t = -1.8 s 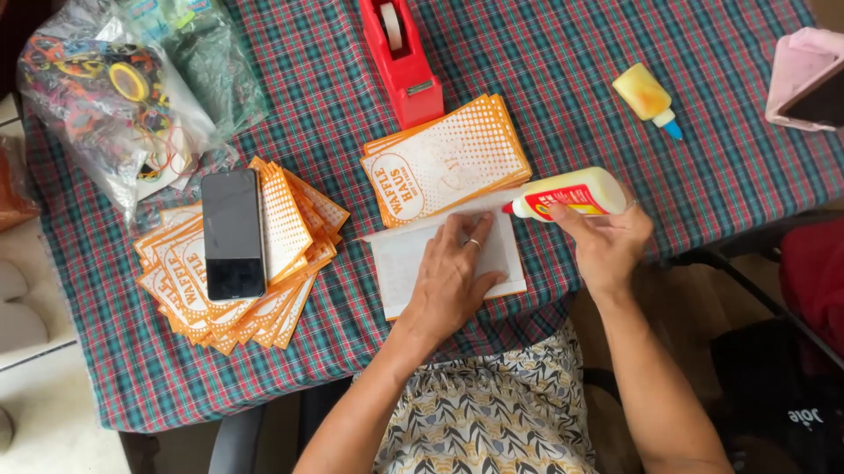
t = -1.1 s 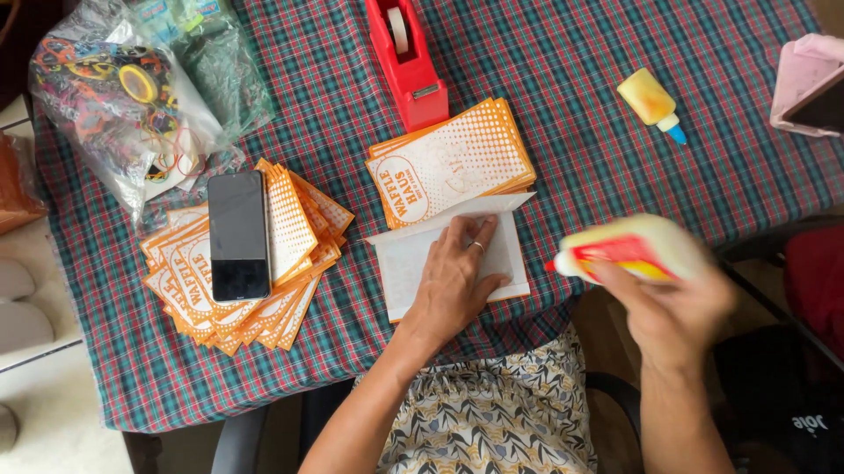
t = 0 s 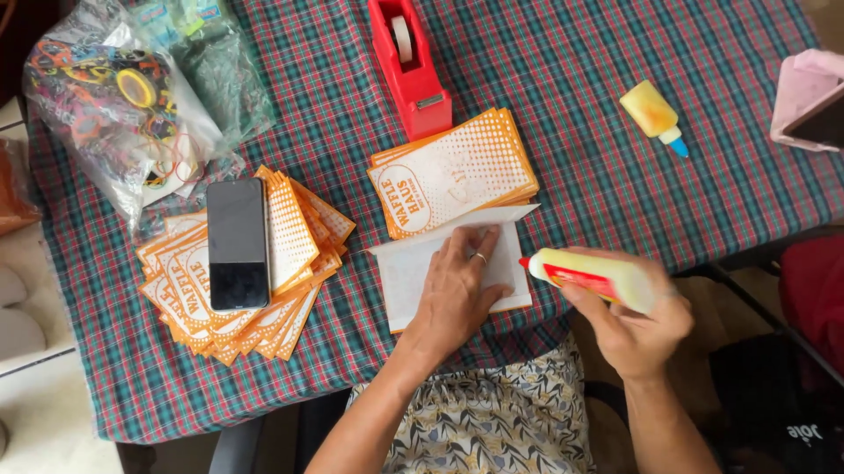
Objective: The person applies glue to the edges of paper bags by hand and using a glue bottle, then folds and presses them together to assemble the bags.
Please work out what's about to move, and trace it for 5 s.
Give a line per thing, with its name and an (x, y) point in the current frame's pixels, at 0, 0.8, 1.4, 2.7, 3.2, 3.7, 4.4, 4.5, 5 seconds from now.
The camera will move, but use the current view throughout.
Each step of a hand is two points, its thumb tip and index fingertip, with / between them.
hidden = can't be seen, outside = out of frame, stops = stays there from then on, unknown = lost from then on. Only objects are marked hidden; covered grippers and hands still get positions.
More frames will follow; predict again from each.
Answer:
white glue bottle with red cap: (591, 274) (577, 257) (575, 244) (623, 257) (607, 262) (616, 254) (573, 205) (576, 221) (571, 220)
left hand: (507, 293)/(495, 230) (504, 292)/(493, 229) (503, 291)/(490, 226) (501, 291)/(492, 234) (548, 296)/(542, 283) (501, 277)/(498, 244) (491, 284)/(477, 227) stops
right hand: (552, 284)/(587, 257) (560, 270)/(593, 249) (555, 256)/(587, 236) (630, 264)/(636, 233) (606, 268)/(618, 241) (604, 259)/(639, 227) (548, 215)/(581, 189) (554, 233)/(582, 204) (549, 233)/(581, 211)

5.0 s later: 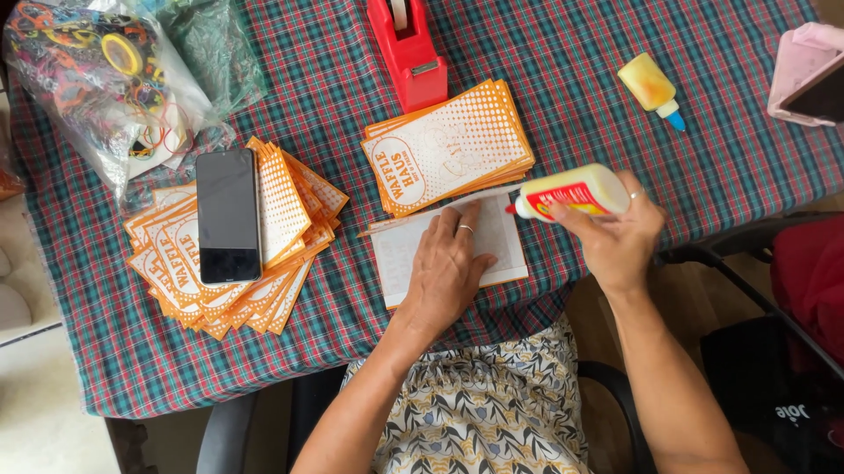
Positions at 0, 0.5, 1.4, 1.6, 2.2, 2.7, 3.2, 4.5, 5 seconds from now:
white glue bottle with red cap: (571, 195) (599, 247) (469, 288) (467, 277) (608, 202) (612, 209) stops
black smartphone: (228, 216) (228, 216) (228, 216) (228, 216) (228, 216) (228, 216) (228, 216) (239, 208) (73, 217)
orange and white paper bag: (447, 249) (449, 249) (446, 214) (442, 214) (457, 248) (450, 247) (449, 246) (458, 280) (248, 203)
left hand: (487, 260)/(475, 204) (493, 258)/(479, 205) (469, 208)/(476, 240) (465, 203)/(476, 234) (446, 309)/(443, 300) (423, 296)/(425, 292) (423, 298)/(426, 294) (287, 242)/(194, 227) (132, 273)/(53, 288)
right hand: (549, 209)/(581, 187) (583, 261)/(608, 238) (457, 300)/(477, 279) (465, 290)/(480, 262) (610, 198)/(624, 175) (523, 272)/(509, 272) (513, 267)/(514, 261) (532, 295)/(468, 285) (276, 237)/(253, 214)

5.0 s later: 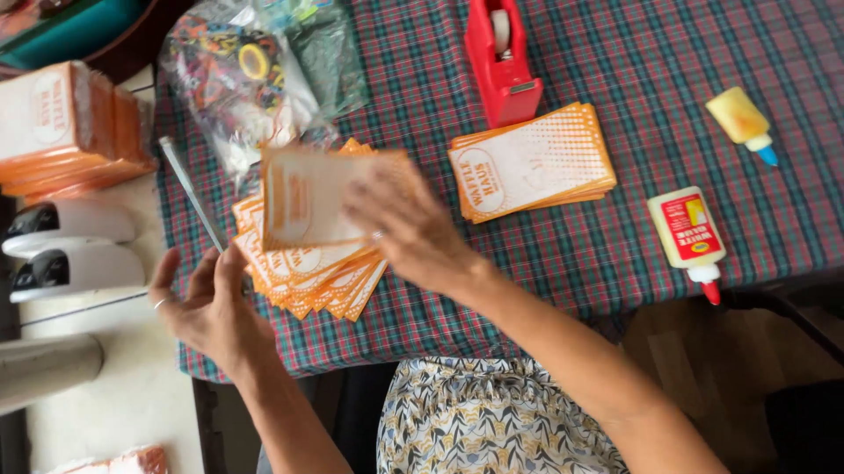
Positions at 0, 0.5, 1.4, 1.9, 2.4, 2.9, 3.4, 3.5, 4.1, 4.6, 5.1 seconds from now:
white glue bottle with red cap: (688, 234) (688, 234) (688, 234) (681, 234) (672, 212) (660, 194) (682, 253) (696, 258) (602, 281) (621, 259) (694, 224)
black smartphone: (194, 195) (323, 205) stops
orange and white paper bag: (336, 198) (354, 199) stops
orange and white paper bag: (530, 161) (536, 191) (551, 255) (536, 249) (525, 230) (528, 235) (523, 227) (524, 226) (525, 219) (532, 217) (538, 250)
left hand: (234, 248)/(172, 253) (367, 226)/(292, 207) (526, 250)/(521, 246) (550, 262)/(562, 248) (569, 255)/(557, 210) (568, 256)/(557, 206) (569, 254)/(556, 208) (571, 253)/(557, 206) (567, 220)/(564, 220) (571, 212)/(558, 246) (519, 301)/(515, 300)
right hand: (358, 230)/(344, 206) (505, 258)/(539, 192) (620, 261)/(591, 264) (683, 247)/(730, 204) (646, 226)/(681, 205) (626, 205)/(666, 182) (659, 265)/(685, 248) (670, 271)/(699, 248) (583, 293)/(611, 276) (602, 274)/(645, 241) (700, 219)/(719, 177)

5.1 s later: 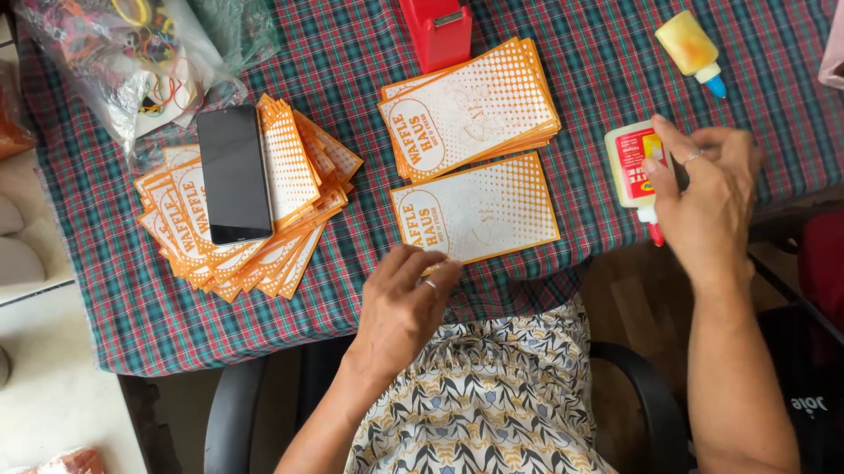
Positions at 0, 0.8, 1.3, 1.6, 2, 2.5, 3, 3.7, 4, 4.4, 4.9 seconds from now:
white glue bottle with red cap: (638, 171) (639, 174) (639, 174) (639, 174) (639, 174) (639, 174) (639, 174) (639, 174) (635, 172) (647, 174) (610, 172)
black smartphone: (235, 174) (235, 174) (235, 174) (231, 174) (167, 183) (236, 184) (240, 176) stops
orange and white paper bag: (475, 211) (470, 212) (456, 215) (458, 278) (265, 141) (279, 168) stops
orange and white paper bag: (467, 108) (467, 108) (467, 108) (467, 108) (467, 108) (467, 117) (479, 225) (476, 206) (474, 205) (472, 209) (467, 192)
left hand: (458, 267)/(454, 267) (451, 241)/(446, 205) (400, 230)/(372, 192) (282, 213)/(186, 191) (141, 223)/(147, 212) (273, 222)/(200, 208) (482, 253)/(486, 220) (537, 271)/(544, 270) (482, 224)/(511, 205) (517, 220)/(477, 241) (514, 219)/(508, 166)
right hand: (646, 165)/(664, 118) (524, 223)/(517, 164) (496, 240)/(484, 183) (510, 289)/(454, 284) (347, 164)/(279, 142) (441, 168)/(469, 105) (556, 240)/(543, 204) (565, 227)/(529, 211) (630, 198)/(681, 150) (631, 186)/(654, 163) (591, 184)/(617, 163)

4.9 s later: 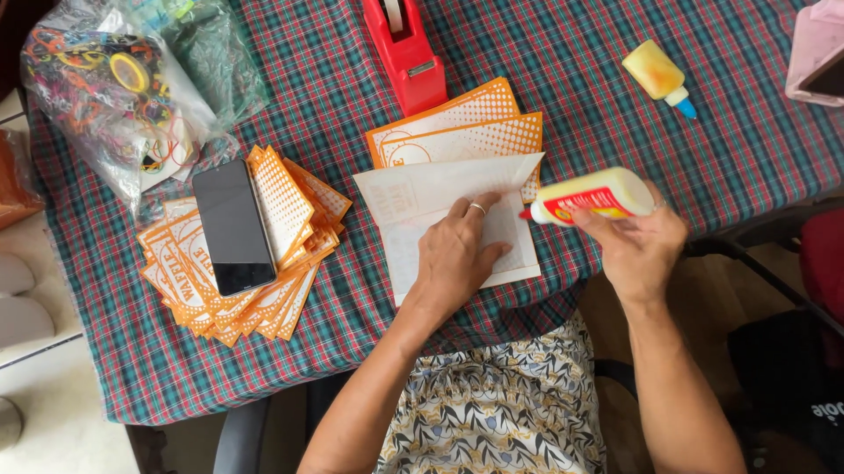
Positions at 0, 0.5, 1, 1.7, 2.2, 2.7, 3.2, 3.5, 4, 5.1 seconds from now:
white glue bottle with red cap: (591, 199) (602, 223) (609, 251) (464, 282) (620, 196) stops
black smartphone: (233, 228) (233, 228) (233, 228) (233, 228) (233, 228) (233, 228) (233, 228) (233, 228) (233, 228) (181, 216)
orange and white paper bag: (455, 224) (454, 217) (449, 207) (455, 204) (465, 246) (456, 241) (457, 241) (456, 241) (462, 247) (374, 220)
left hand: (504, 246)/(494, 196) (508, 249)/(496, 197) (506, 242)/(496, 194) (489, 199)/(494, 224) (492, 355)/(486, 351) (427, 291)/(430, 284) (429, 295)/(432, 286) (429, 296)/(432, 289) (483, 244)/(480, 224) (181, 256)/(155, 254)
right hand: (575, 210)/(598, 188) (587, 235)/(608, 213) (597, 263)/(618, 240) (458, 297)/(475, 277) (623, 186)/(637, 152) (521, 269)/(506, 245) (515, 270)/(497, 239) (522, 275)/(508, 263) (527, 279)/(506, 203) (461, 216)/(409, 206)

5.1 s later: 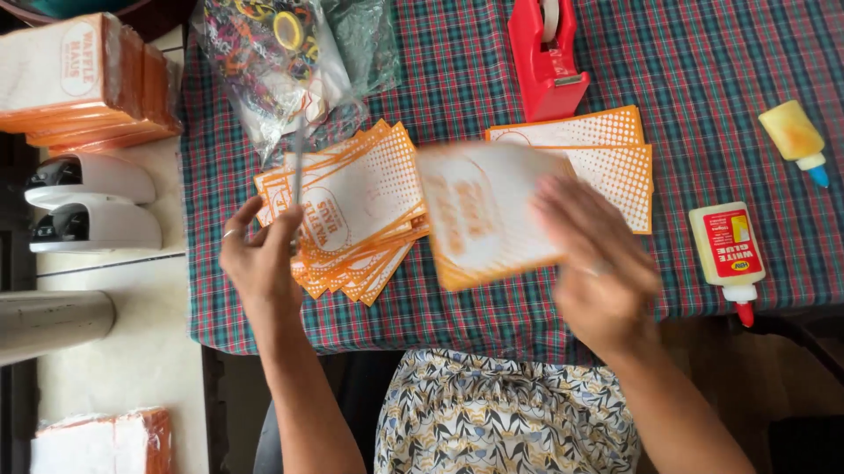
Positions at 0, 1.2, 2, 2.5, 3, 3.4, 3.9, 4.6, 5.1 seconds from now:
white glue bottle with red cap: (728, 250) (728, 250) (728, 250) (755, 243) (709, 244) (705, 217) (770, 274) (701, 249) (703, 247)
black smartphone: (298, 171) (341, 187) stops
orange and white paper bag: (498, 213) (374, 186) stops
orange and white paper bag: (593, 182) (572, 251) (584, 248) (556, 245) stops
left hand: (294, 207)/(265, 201) (554, 293)/(549, 285) (610, 303)/(620, 309) (584, 263)/(577, 232) (591, 264)/(601, 203) (599, 268)/(590, 224) (592, 258)/(603, 200) stops
right hand: (585, 228)/(544, 207) (658, 280)/(646, 243) (645, 278)/(617, 264) (724, 256)/(757, 238) (683, 252)/(721, 241) (666, 224)/(711, 206) (738, 264)/(771, 279) (675, 254)/(713, 247) (678, 252)/(712, 244)

